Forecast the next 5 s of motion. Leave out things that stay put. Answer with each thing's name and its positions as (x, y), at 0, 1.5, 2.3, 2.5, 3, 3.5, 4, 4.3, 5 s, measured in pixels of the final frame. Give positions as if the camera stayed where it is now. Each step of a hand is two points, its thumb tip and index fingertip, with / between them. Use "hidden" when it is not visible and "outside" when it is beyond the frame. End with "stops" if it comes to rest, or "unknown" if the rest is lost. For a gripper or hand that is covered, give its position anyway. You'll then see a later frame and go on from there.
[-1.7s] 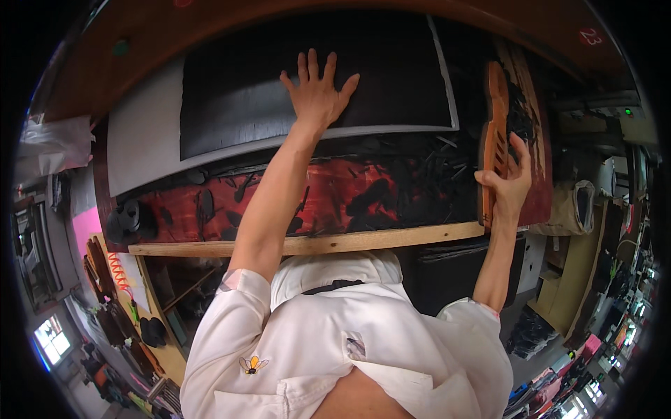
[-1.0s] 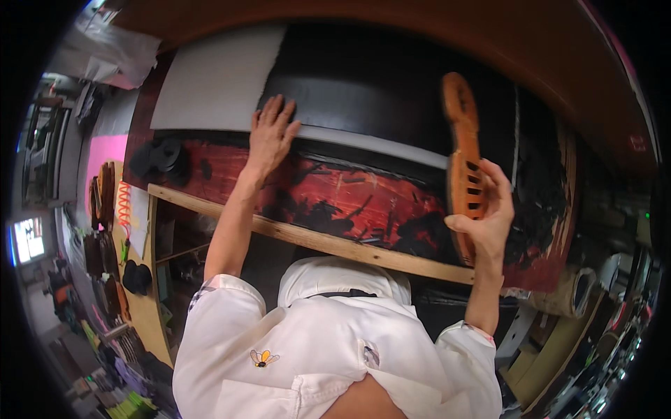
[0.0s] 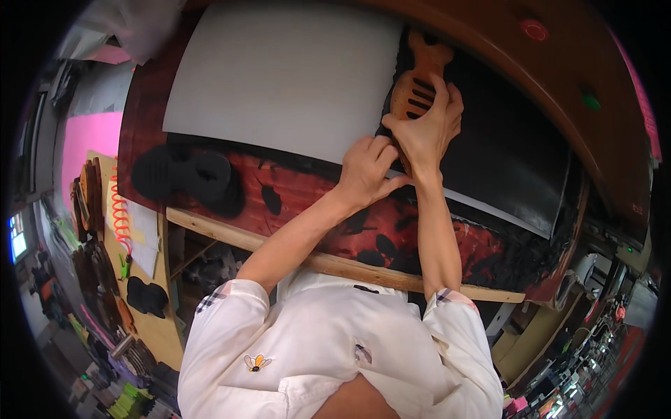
orange wooden cutting die: (417, 96) hidden (426, 71) (408, 100) (439, 141) (439, 143) (467, 158) (465, 153) (481, 86)
red sliding press table with wooden handle bar: (341, 215) (402, 117) (373, 258) stops
black slotted leather cutout: hidden hidden hidden hidden hidden (421, 157) (413, 157) (393, 141) (402, 165)
left hand: (405, 178)/(393, 157) (406, 150)/(401, 130) (380, 124)/(375, 102) (372, 150)/(365, 126) (381, 179)/(380, 156) (400, 133)/(393, 128) (391, 166)/(394, 147) (413, 174)/(395, 130) (448, 213)/(432, 194)
right hand: (389, 116)/(433, 77) (426, 146)/(439, 158) (412, 164)/(439, 148) (374, 128)/(419, 84) (427, 176)/(451, 113) (435, 178)/(453, 111) (443, 190)/(475, 143) (440, 181)/(472, 139) (444, 241)/(472, 232)

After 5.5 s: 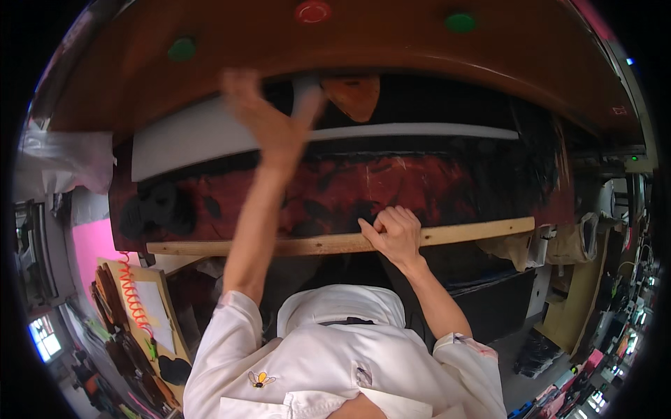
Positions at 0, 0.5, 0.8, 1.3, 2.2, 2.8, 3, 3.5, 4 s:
orange wooden cutting die: (351, 92) (351, 92) (351, 92) (351, 92) (382, 173) (404, 173) (417, 176) (417, 163) (409, 100)
red sliding press table with wooden handle bar: (341, 194) (346, 151) (345, 155) (335, 189) (340, 296) (340, 296) (340, 296) (340, 296) (350, 215)
black slotted leather cutout: hidden hidden hidden hidden hidden (332, 194) (297, 194) stops
left hand: (325, 96)/(248, 67) (303, 150)/(267, 124) (338, 189)/(328, 183) (340, 225)/(333, 232) (343, 237)/(335, 213) (311, 190)/(303, 181) (285, 212)/(258, 198) (427, 242)/(408, 225) (405, 155)/(380, 118)
right hand: (365, 223)/(383, 232) (359, 179)/(375, 187) (358, 180)/(372, 187) (363, 221)/(377, 228) (380, 214)/(385, 142) (418, 210)/(398, 143) (410, 218)/(424, 147) (417, 212)/(448, 179) (399, 248)/(414, 252)

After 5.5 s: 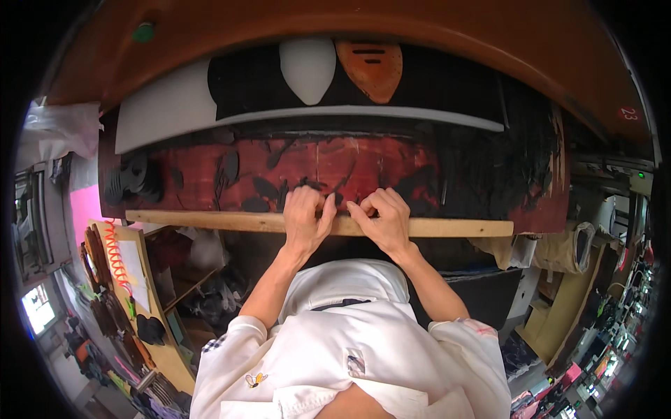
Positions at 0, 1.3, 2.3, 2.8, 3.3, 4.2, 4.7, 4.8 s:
orange wooden cutting die: (370, 63) (414, 142) (439, 129) (439, 129) (439, 129) (439, 129) (422, 191) (419, 193)
red sliding press table with wooden handle bar: (320, 176) (328, 290) (328, 290) (383, 234) (375, 221) (343, 247) (333, 292) (333, 292)
black slotted leather cutout: hidden (394, 165) (311, 265) stops
left hand: (335, 194)/(325, 199) (389, 147)/(382, 130) (435, 212)/(418, 197) (487, 115)/(492, 73) (390, 249)/(380, 233) (387, 282)/(377, 287) (398, 255)/(389, 237) (393, 256)/(388, 239)
right hand: (352, 198)/(366, 205) (424, 172)/(405, 114) (414, 256)/(435, 248) (394, 248)/(409, 258) (395, 241)/(408, 248) (400, 286)/(412, 289) (398, 230)/(428, 185) (395, 230)/(426, 187)

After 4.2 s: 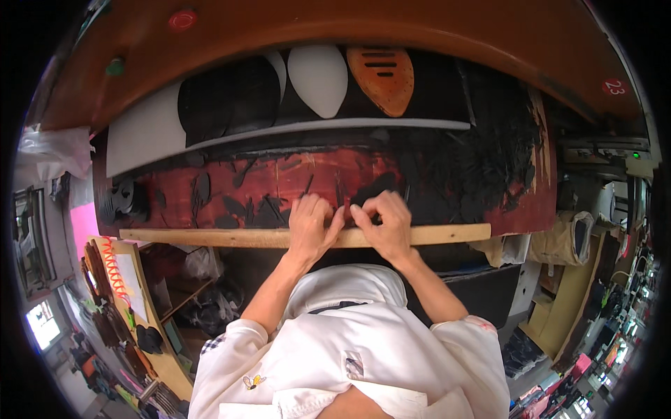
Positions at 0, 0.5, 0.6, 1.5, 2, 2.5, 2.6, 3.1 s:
orange wooden cutting die: (381, 71) (374, 119) (370, 118) (404, 124) (413, 125) stops
red sliding press table with wooden handle bar: (304, 189) (300, 251) (300, 251) (300, 251) (300, 251) (300, 251) (300, 251) (314, 234)
black slotted leather cutout: hidden hidden hidden (367, 136) (226, 148) stops
left hand: (343, 208)/(331, 210) (354, 181)/(339, 153) (351, 184)/(338, 156) (348, 124)/(343, 110) (273, 164)/(254, 144) (416, 201)/(410, 176) (415, 202)/(409, 178) (394, 175)/(381, 155)
right hand: (353, 202)/(368, 208) (351, 153)/(372, 101) (349, 154)/(370, 103) (420, 143)/(397, 101) (403, 155)/(425, 104) (411, 144)/(451, 111) (428, 184)/(457, 174) (366, 259)/(372, 266)

